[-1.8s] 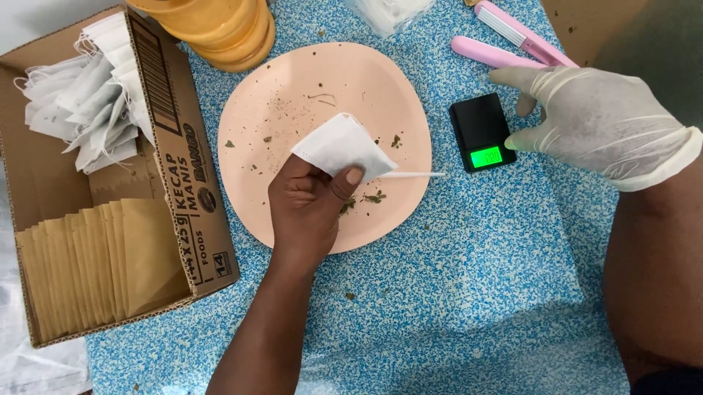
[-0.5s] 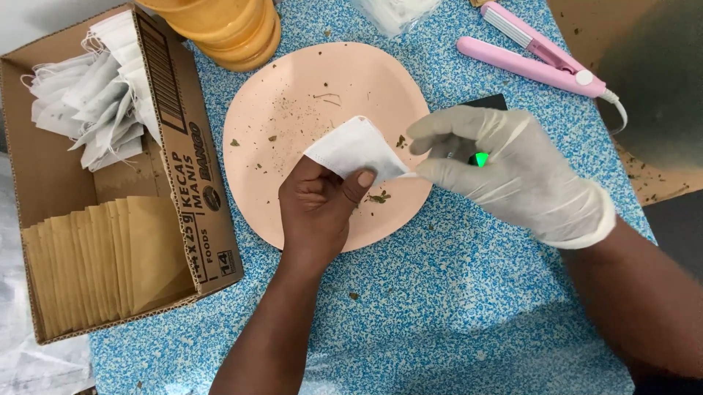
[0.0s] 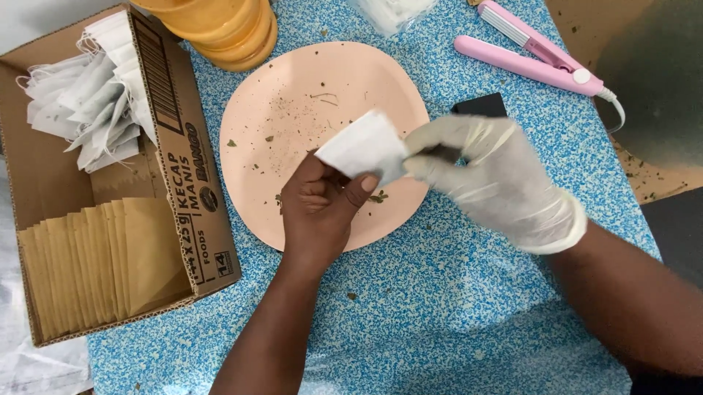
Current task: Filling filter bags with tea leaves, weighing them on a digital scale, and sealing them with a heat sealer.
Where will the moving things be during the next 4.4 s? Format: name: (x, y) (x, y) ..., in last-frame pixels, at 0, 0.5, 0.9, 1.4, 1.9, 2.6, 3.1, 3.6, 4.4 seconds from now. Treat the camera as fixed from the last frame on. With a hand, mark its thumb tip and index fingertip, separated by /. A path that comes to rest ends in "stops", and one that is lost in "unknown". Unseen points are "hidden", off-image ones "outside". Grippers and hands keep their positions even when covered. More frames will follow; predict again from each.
white tea filter bag: (364, 148) (474, 100) (477, 104) stops
left hand: (372, 181)/(354, 151) (356, 171)/(343, 141) stops
right hand: (403, 165)/(395, 154) (509, 112)/(506, 105) (510, 114)/(505, 109) (520, 103)/(520, 90) (525, 69)/(538, 62) (524, 69)/(537, 62) (525, 68)/(538, 64) (526, 76)/(534, 64) (525, 85)/(526, 72)

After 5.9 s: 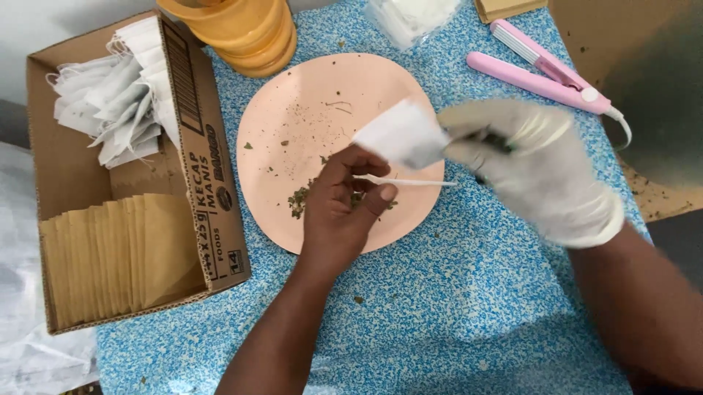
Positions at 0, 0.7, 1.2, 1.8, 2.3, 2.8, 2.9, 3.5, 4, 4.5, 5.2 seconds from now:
white tea filter bag: (402, 135) (363, 160) (359, 157) (360, 158) (376, 169) (383, 187) (380, 186) (371, 185) (372, 186) (370, 185) (418, 128)
left hand: (390, 187)/(380, 161) (373, 180)/(364, 155) (372, 177)/(362, 155) (371, 176)/(364, 162) (371, 178)/(366, 176) (366, 176)/(365, 169) (362, 174)/(360, 166) (351, 170)/(348, 164) (351, 171)/(347, 163) (347, 170)/(344, 163) (351, 166)/(347, 153)
right hand: (443, 149)/(429, 125) (515, 128)/(491, 130) (527, 120)/(543, 104) (504, 130)/(515, 114) (545, 117)/(526, 114) (537, 140)/(535, 130) (530, 147)/(535, 139) (527, 162)/(537, 161) (520, 164)/(534, 161) (428, 179)/(418, 155) (449, 159)/(442, 147)

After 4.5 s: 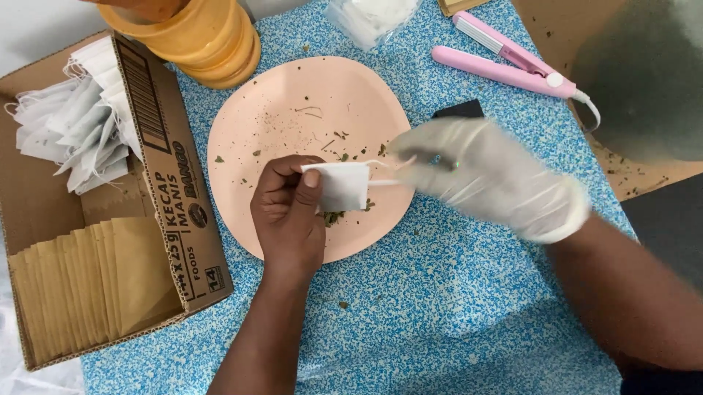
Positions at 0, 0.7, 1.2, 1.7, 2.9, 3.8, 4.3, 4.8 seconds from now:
white tea filter bag: (341, 187) (383, 126) (459, 108) (459, 115) stops
left hand: (314, 174)/(311, 167) (317, 170)/(312, 157) (326, 175)/(318, 154) stops
right hand: (396, 176)/(386, 152) (417, 154)/(409, 143) (487, 121)/(484, 124) (489, 121)/(494, 120) (506, 82)/(511, 86) (506, 88)/(515, 79) (501, 96)/(504, 83) (474, 115)/(484, 94)

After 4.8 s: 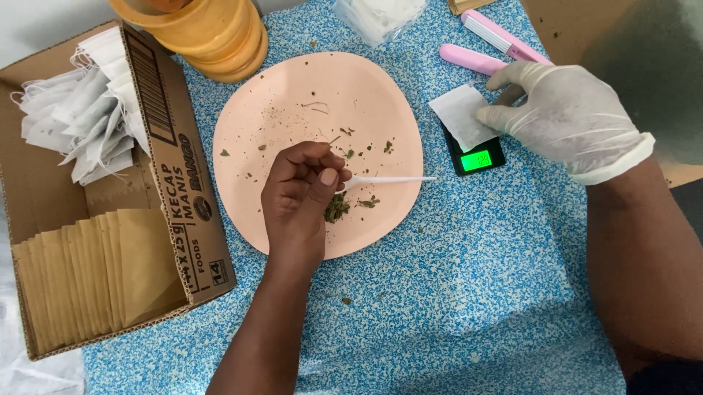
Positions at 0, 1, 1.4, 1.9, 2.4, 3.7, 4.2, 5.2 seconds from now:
white tea filter bag: (465, 116) (420, 113) (349, 160) (324, 155) (327, 161) (349, 188) (353, 186) (354, 174)
pink heat sealer: (502, 49) (502, 49) (502, 49) (497, 53) (488, 45) (373, 163) stops
left hand: (332, 174)/(324, 151) (357, 183)/(343, 146) (344, 177)/(342, 157) (311, 165)/(310, 147) (312, 165)/(315, 150) (330, 173)/(337, 154) (333, 173)/(339, 154) (341, 174)/(338, 152)
right hand: (480, 115)/(490, 96) (425, 137)/(426, 45) (394, 173)/(394, 102) (501, 91)/(517, 36) (507, 99)/(500, 30) (395, 186)/(383, 140) (392, 181)/(387, 138) (393, 168)/(394, 129)

